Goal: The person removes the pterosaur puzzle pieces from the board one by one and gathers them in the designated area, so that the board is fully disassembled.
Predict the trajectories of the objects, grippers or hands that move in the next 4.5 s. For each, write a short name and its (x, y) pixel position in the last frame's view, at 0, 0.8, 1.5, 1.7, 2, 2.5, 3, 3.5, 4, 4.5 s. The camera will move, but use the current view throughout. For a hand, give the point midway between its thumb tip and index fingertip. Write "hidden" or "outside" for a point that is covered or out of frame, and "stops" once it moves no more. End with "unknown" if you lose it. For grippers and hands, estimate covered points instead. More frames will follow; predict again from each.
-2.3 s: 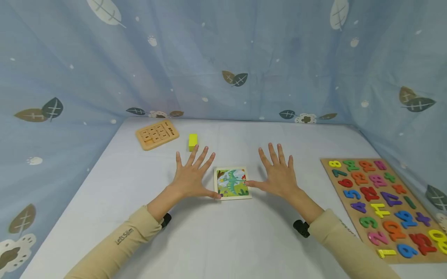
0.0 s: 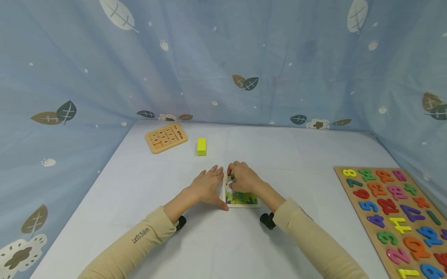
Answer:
brown and green puzzle piece: (230, 177) (231, 178) (268, 177) (269, 179) (266, 179) (266, 180) hidden hidden hidden hidden
right hand: (227, 183) (226, 181) (264, 182) (265, 183) (261, 183) (261, 180) (243, 182) (236, 183) stops

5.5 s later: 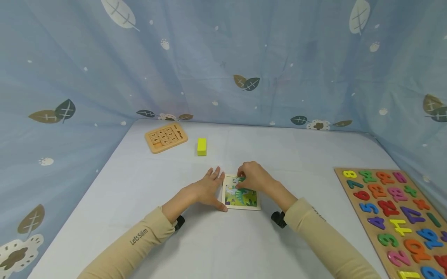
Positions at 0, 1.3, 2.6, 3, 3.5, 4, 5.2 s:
white and teal puzzle piece: (240, 179) (272, 176) (281, 181) (282, 181) hidden hidden (284, 182)
right hand: (235, 185) (268, 180) (279, 185) (280, 184) (270, 181) (253, 183) (249, 189)

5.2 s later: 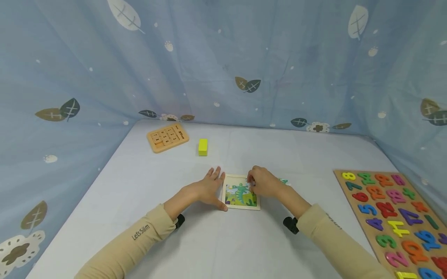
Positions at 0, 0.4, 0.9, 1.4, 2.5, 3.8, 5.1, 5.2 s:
pale blue puzzle piece with red tip: (251, 183) (251, 183) (251, 183) (251, 182) (274, 180) (301, 184) stops
right hand: (249, 189) (247, 187) (247, 186) (246, 185) (270, 179) (298, 188) (294, 184) (291, 182)

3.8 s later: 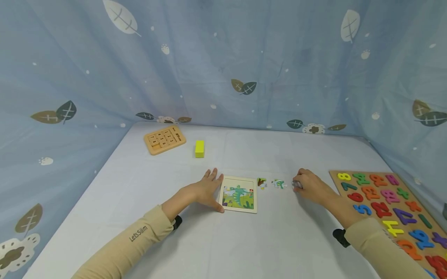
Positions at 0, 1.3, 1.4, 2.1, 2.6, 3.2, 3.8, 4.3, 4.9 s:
pale blue puzzle piece with teal patch: (228, 191) (228, 191) (228, 191) (228, 191) (228, 191) (228, 191) (229, 189) (233, 189) (237, 188)
right hand: (294, 189) (290, 184) (287, 182) (264, 182) (244, 185) (224, 197) (224, 195) (224, 193) (232, 193)

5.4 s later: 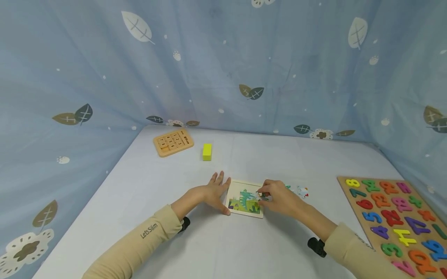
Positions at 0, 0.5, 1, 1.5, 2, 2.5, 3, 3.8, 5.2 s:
pale blue puzzle piece with teal patch: (258, 196) (271, 200) (271, 205) hidden hidden hidden hidden hidden (271, 207)
teal puzzle piece: (245, 196) (245, 196) (245, 196) (245, 196) (245, 196) (245, 194) (246, 195) (245, 196) (278, 200)
right hand: (257, 201) (268, 206) (269, 209) (255, 200) (242, 198) (239, 199) (240, 200) (240, 201) (276, 202)

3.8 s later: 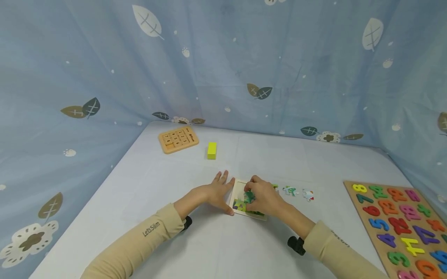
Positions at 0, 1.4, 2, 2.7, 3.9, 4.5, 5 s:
teal puzzle piece: (249, 197) (283, 202) (295, 207) (296, 211) hidden hidden hidden
right hand: (244, 201) (281, 204) (292, 212) (293, 215) (255, 199) (253, 203) (260, 199)

